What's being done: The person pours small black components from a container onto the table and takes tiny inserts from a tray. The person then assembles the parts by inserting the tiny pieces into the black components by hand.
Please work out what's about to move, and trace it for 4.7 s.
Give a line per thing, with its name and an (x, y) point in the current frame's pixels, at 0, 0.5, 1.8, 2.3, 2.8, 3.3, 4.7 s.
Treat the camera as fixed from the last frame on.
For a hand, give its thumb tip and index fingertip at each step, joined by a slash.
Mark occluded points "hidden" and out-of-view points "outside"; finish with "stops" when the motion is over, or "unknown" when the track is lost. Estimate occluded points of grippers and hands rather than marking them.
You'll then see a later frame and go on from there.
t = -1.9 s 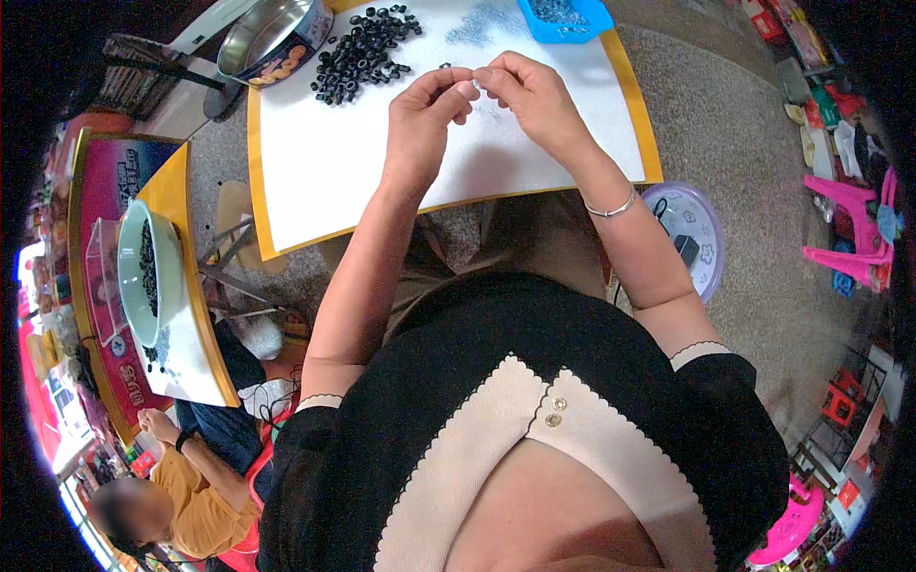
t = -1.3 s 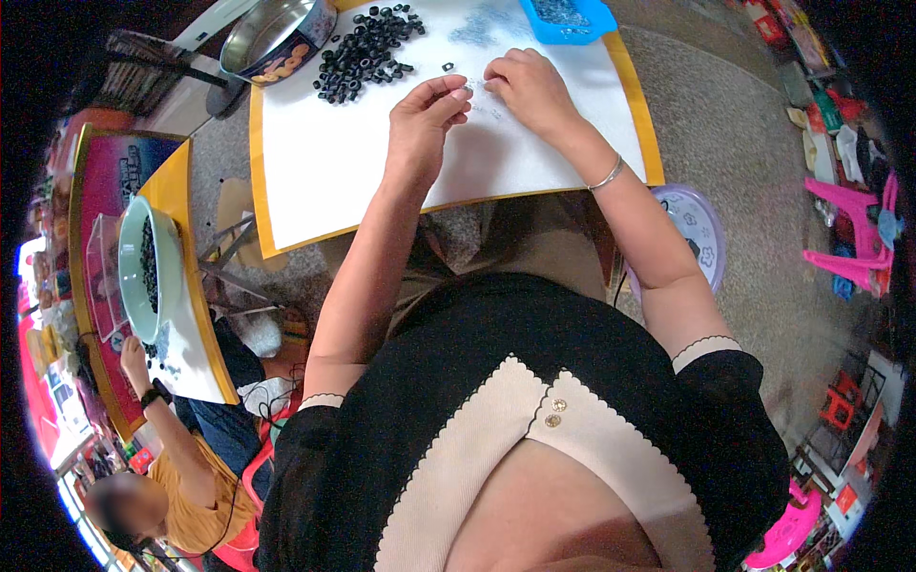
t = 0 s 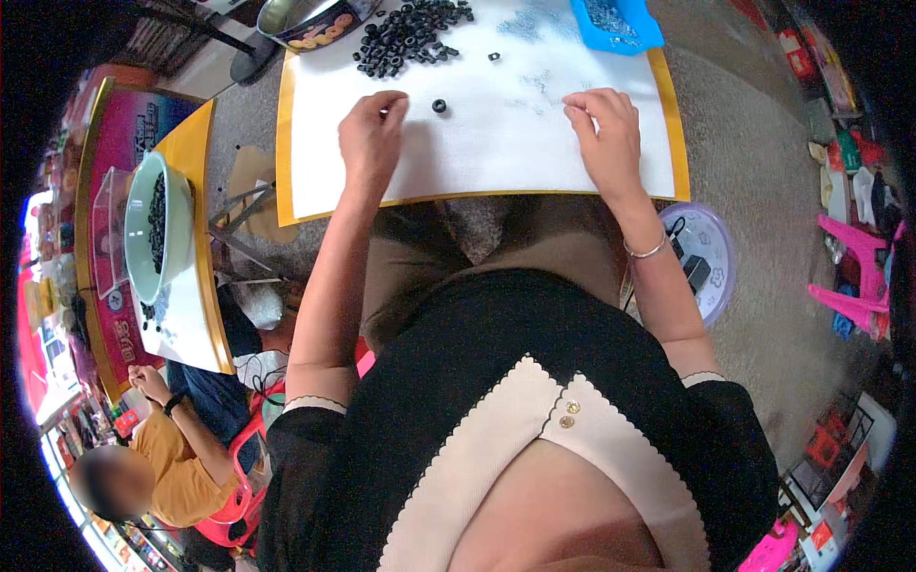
small black plastic insert: (494, 57) (494, 57) (494, 57) (477, 67) (457, 80) (433, 97) hidden
left hand: (404, 101)/(401, 96) (427, 111)/(429, 104) (426, 113)/(440, 100) (421, 116)/(435, 102) (427, 110)/(442, 97) (423, 110)/(440, 98) (437, 106)/(456, 97)
right hand: (573, 109)/(570, 104) (553, 115)/(553, 111) (448, 108)/(434, 99) (489, 67)/(483, 56) (500, 58)/(492, 50) (440, 100)/(435, 89) (449, 117)/(445, 106)

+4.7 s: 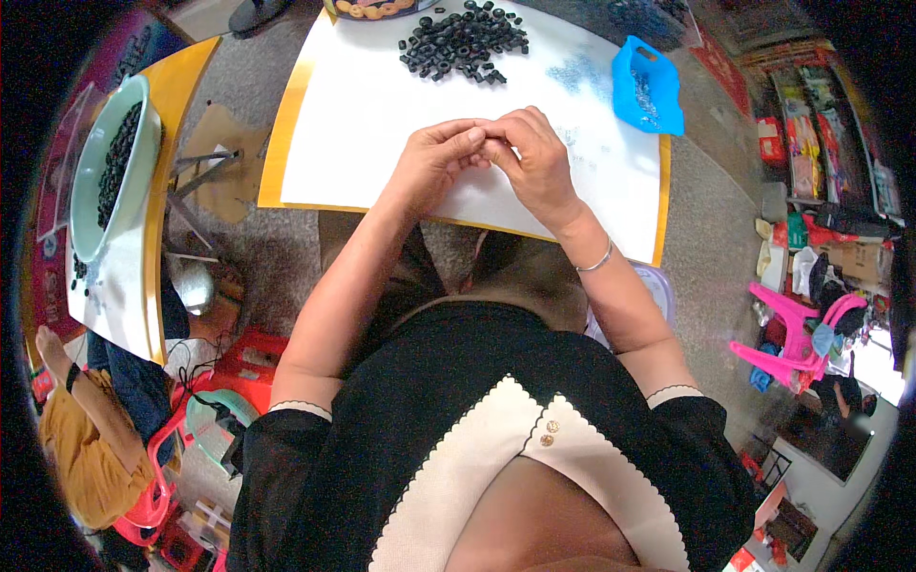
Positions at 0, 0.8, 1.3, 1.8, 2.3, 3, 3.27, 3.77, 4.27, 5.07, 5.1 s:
round black plastic cap: hidden (465, 117) (475, 117) (474, 121) (474, 126) (413, 115) (429, 134) (459, 145) (483, 157) stops
small black plastic insert: hidden (479, 117) (481, 123) (483, 129) (483, 129) (483, 129) (481, 130) (496, 130) (507, 148) (497, 164) (498, 165)
left hand: (477, 129)/(492, 124) (455, 111)/(474, 112) (460, 105)/(476, 107) (474, 102)/(467, 102) (463, 111)/(475, 110) (399, 117)/(416, 104) (416, 135)/(430, 119) (446, 147)/(457, 129) (472, 161)/(478, 137) (482, 161)/(485, 143) (483, 160)/(487, 143)
right hand: (487, 144)/(489, 133) (482, 124)/(476, 110) (511, 109)/(499, 102) (524, 112)/(518, 104) (496, 118)/(493, 110) (514, 125)/(512, 114) (488, 131)/(483, 123) (504, 136)/(491, 118) (507, 159)/(503, 139) (503, 169)/(505, 155) (503, 168)/(504, 155)

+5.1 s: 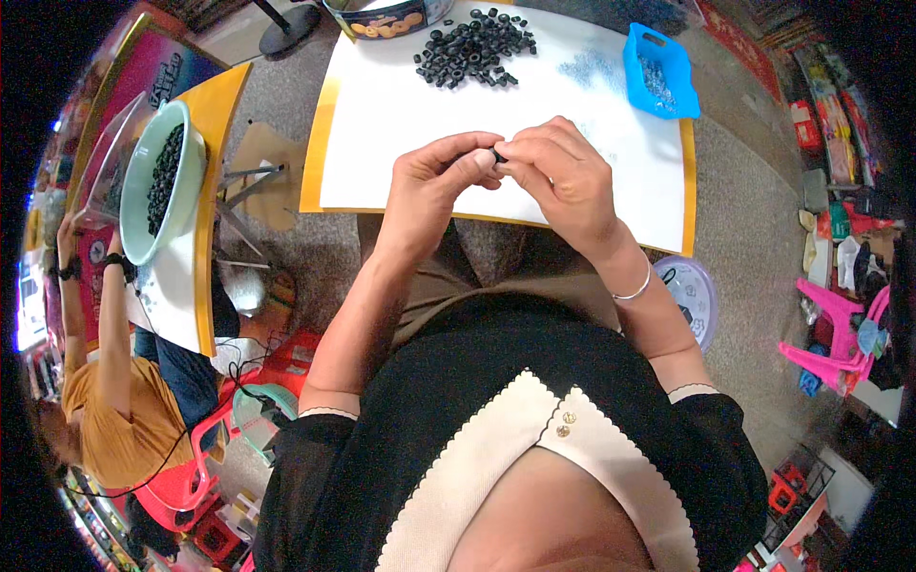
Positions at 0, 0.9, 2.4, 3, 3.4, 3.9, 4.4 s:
round black plastic cap: hidden hidden hidden (481, 91) (503, 130) (461, 139) (495, 153)
left hand: (490, 155)/(495, 139) (491, 143)/(507, 145) (463, 131)/(468, 129) (454, 106)/(469, 101) (491, 126)/(507, 123) (449, 135)/(465, 126) (486, 148)/(498, 141)
right hand: (510, 161)/(507, 148) (506, 169)/(498, 138) (484, 47)/(488, 42) (490, 100)/(485, 85) (517, 136)/(512, 116) (635, 168)/(637, 162) (606, 157)/(608, 149)

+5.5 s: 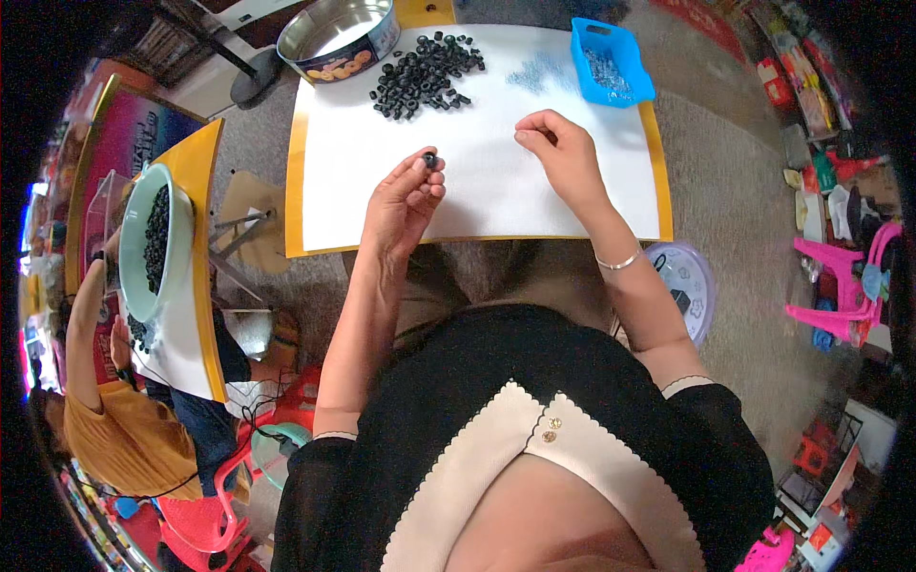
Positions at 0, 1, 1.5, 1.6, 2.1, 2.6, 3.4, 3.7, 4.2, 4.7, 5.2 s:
round black plastic cap: (429, 160) (444, 150) (450, 158) stops
small black plastic insert: hidden (457, 136) (460, 151) (460, 152) (463, 151) (467, 150) (468, 147) (471, 142) (470, 156) (470, 164) (479, 145)
left hand: (420, 161)/(436, 150) (432, 151)/(444, 141) (438, 158)/(451, 148) stops
right hand: (517, 135)/(516, 133) (469, 139)/(457, 128) (467, 153)/(456, 143) (467, 155)/(456, 143) (470, 157)/(457, 149) (480, 151)/(471, 140) (481, 152)/(472, 139) (485, 146)/(476, 132) (477, 163)/(457, 144) (480, 171)/(460, 148) (493, 152)/(482, 137)

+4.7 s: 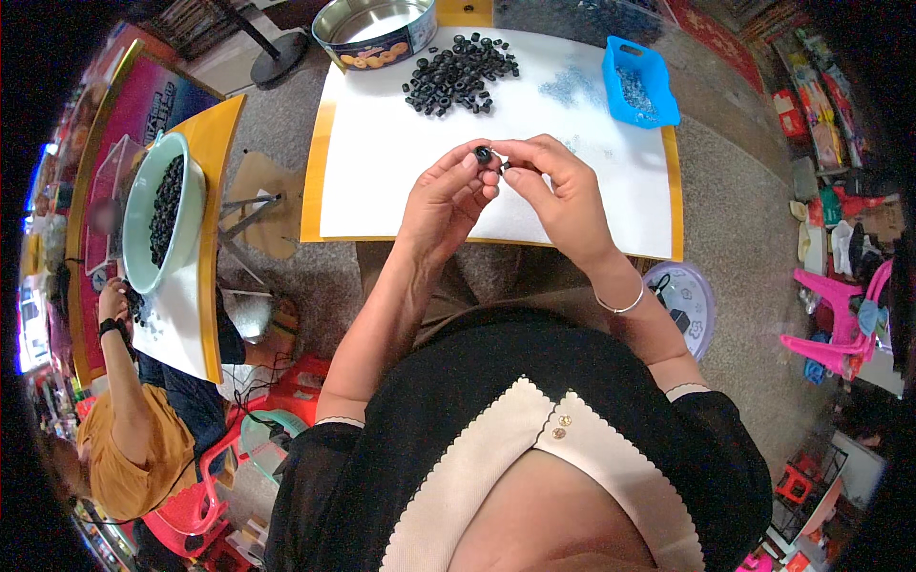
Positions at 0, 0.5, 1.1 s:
small black plastic insert: (505, 167) (517, 150) (500, 166)
right hand: (515, 175)/(498, 150) (530, 158)/(521, 142) (515, 170)/(503, 155)

